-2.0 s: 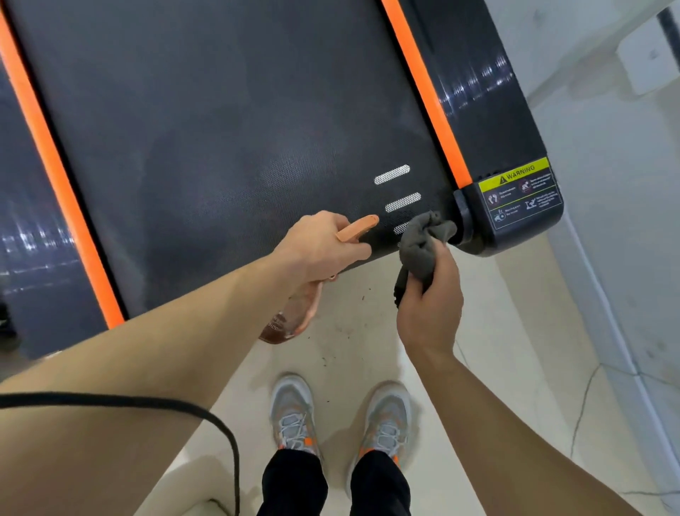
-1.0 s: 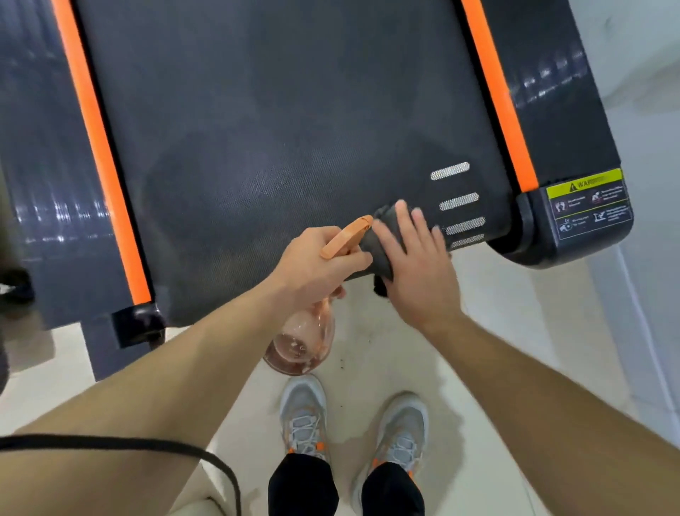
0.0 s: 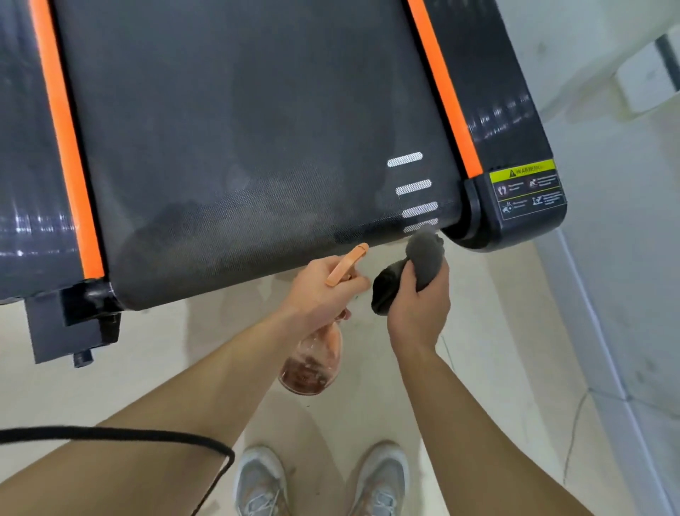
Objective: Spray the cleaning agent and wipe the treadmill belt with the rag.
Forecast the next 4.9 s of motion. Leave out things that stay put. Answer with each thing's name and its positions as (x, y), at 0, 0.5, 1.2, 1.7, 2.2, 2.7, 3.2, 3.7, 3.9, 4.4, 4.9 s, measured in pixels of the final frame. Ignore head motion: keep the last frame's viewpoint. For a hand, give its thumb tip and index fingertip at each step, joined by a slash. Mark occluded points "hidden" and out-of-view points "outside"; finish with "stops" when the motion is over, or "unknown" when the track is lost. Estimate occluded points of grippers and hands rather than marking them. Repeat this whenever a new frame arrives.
pink translucent spray bottle: (317, 338) (320, 302) (329, 289) (362, 313) (338, 332) (311, 306) (302, 298) (261, 299) (229, 290) (223, 296) (220, 343)
dark gray rag: (412, 268) (424, 232) (416, 234) (412, 295) (410, 291) (429, 222) (370, 236) (411, 223) (339, 244) (312, 231) (348, 226)
left hand: (369, 282)/(359, 286) (383, 268)/(371, 267) (381, 254)/(369, 253) (412, 276)/(398, 281) (389, 292)/(377, 301) (350, 254)/(338, 257) (339, 246)/(328, 246) (292, 242)/(287, 247) (257, 231)/(259, 235) (259, 239)/(266, 226) (260, 282)/(252, 297)
right hand: (411, 265)/(426, 249) (432, 227)/(427, 228) (428, 226)/(415, 235) (427, 283)/(411, 287) (426, 283)/(416, 289) (444, 214)/(434, 226) (378, 224)/(371, 230) (415, 221)/(431, 226) (315, 269)/(330, 225) (294, 251)/(290, 219) (336, 223)/(344, 208)

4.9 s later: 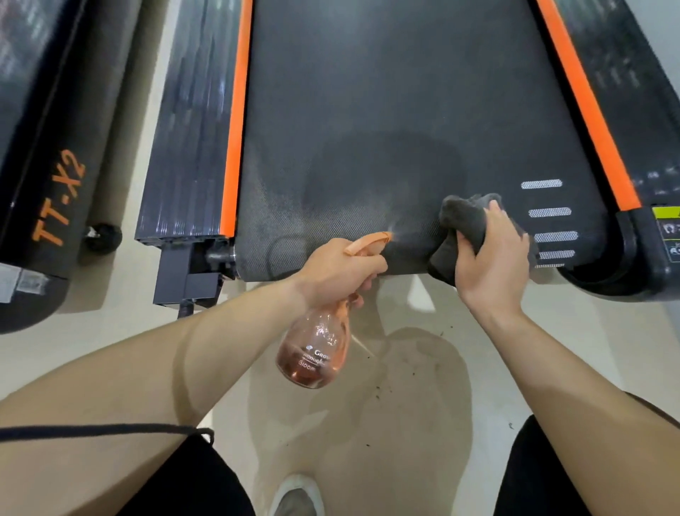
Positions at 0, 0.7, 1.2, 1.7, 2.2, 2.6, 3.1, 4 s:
pink translucent spray bottle: (324, 322) (253, 336) (224, 303) (220, 305) (236, 271) (221, 291) (159, 353) (177, 304)
dark gray rag: (476, 234) (432, 218) (377, 236) (328, 194) (344, 211) (344, 209) (312, 169) (290, 243)
left hand: (377, 270)/(368, 281) (309, 277)/(315, 280) (267, 227)/(267, 228) (242, 241)/(242, 246) (248, 204)/(249, 210) (238, 221)/(235, 218) (209, 287)/(209, 283) (212, 237)/(224, 215)
right hand: (465, 229)/(473, 216) (422, 207)/(425, 193) (371, 273)/(353, 230) (303, 203)/(307, 173) (317, 223)/(326, 186) (319, 222)/(326, 188) (281, 163)/(288, 140) (284, 276)/(261, 235)

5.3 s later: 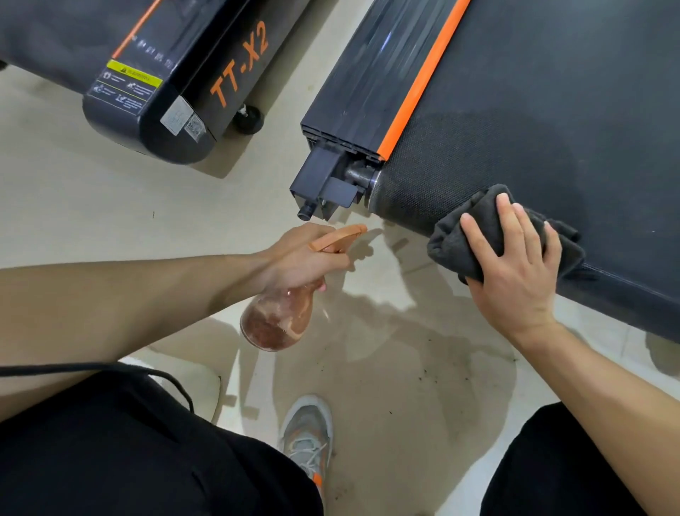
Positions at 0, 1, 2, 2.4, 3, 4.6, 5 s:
pink translucent spray bottle: (289, 298) (292, 296) (326, 222) (415, 241) (513, 261) (429, 371) (371, 350)
dark gray rag: (499, 238) (469, 228) (425, 210) (578, 275) (648, 310) (515, 358) (525, 319)
left hand: (354, 264)/(340, 262) (349, 238)/(342, 249) (384, 169)/(386, 159) (489, 211)/(498, 220) (610, 249)/(588, 254) (479, 338)/(477, 346) (409, 305)/(407, 311)
right hand: (474, 253)/(474, 213) (440, 242)/(454, 197) (420, 214)/(405, 186) (566, 275)/(550, 239) (629, 317)/(641, 270) (534, 348)/(518, 339) (566, 330)/(546, 306)

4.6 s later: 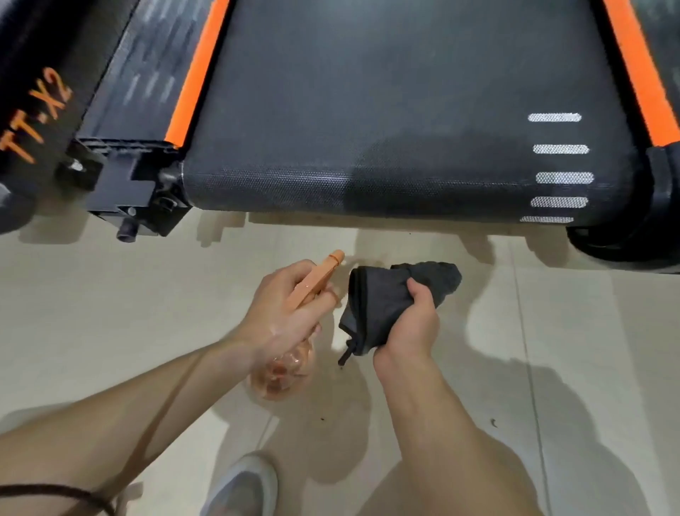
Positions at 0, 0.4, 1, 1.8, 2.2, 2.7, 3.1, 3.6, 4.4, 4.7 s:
pink translucent spray bottle: (290, 346) (228, 351) (159, 366) (222, 324) (255, 305) (283, 299) (403, 279) (289, 220) (113, 303) outside
dark gray rag: (391, 299) (381, 255) (287, 209) (274, 187) (373, 187) (453, 193) (553, 195) (445, 105) (316, 248) outside
left hand: (335, 289)/(330, 298) (253, 284)/(252, 291) (168, 294)/(177, 293) (225, 252)/(227, 229) (263, 235)/(249, 197) (308, 229)/(307, 220) (440, 210)/(462, 201) (307, 134)/(302, 76) (126, 169)/(113, 151) outside
right hand: (400, 280)/(389, 280) (414, 248)/(395, 234) (316, 196)/(299, 191) (283, 199)/(251, 177) (361, 199)/(337, 165) (442, 207)/(425, 168) (553, 211)/(549, 157) (434, 87)/(433, 61) (339, 215)/(309, 210) unknown

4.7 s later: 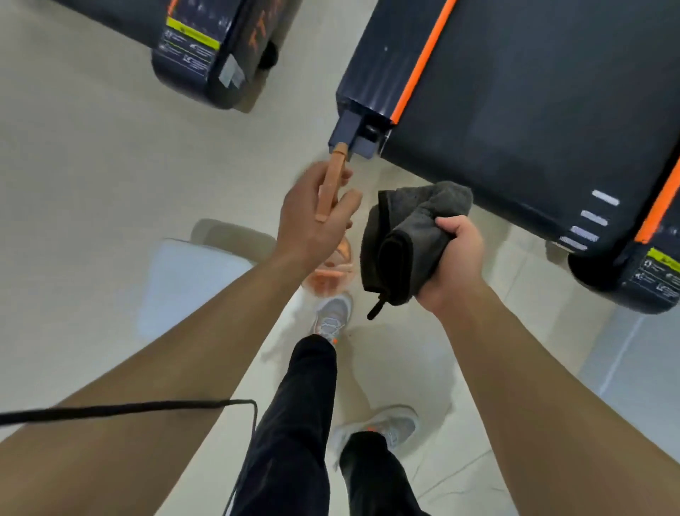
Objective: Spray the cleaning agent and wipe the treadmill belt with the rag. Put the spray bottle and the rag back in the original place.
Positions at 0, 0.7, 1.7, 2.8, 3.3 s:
pink translucent spray bottle: (330, 245) (134, 294) (147, 327) stops
dark gray rag: (410, 240) (190, 282) (171, 332) (181, 291) (160, 295)
left hand: (355, 187)/(349, 178) (95, 256)/(91, 248) (141, 355)/(130, 368) (140, 298)/(154, 293) (175, 318)/(168, 307)
right hand: (428, 221)/(411, 219) (164, 254)/(179, 275) (153, 308)/(153, 325) (185, 283)/(180, 275) (193, 294)/(197, 287)

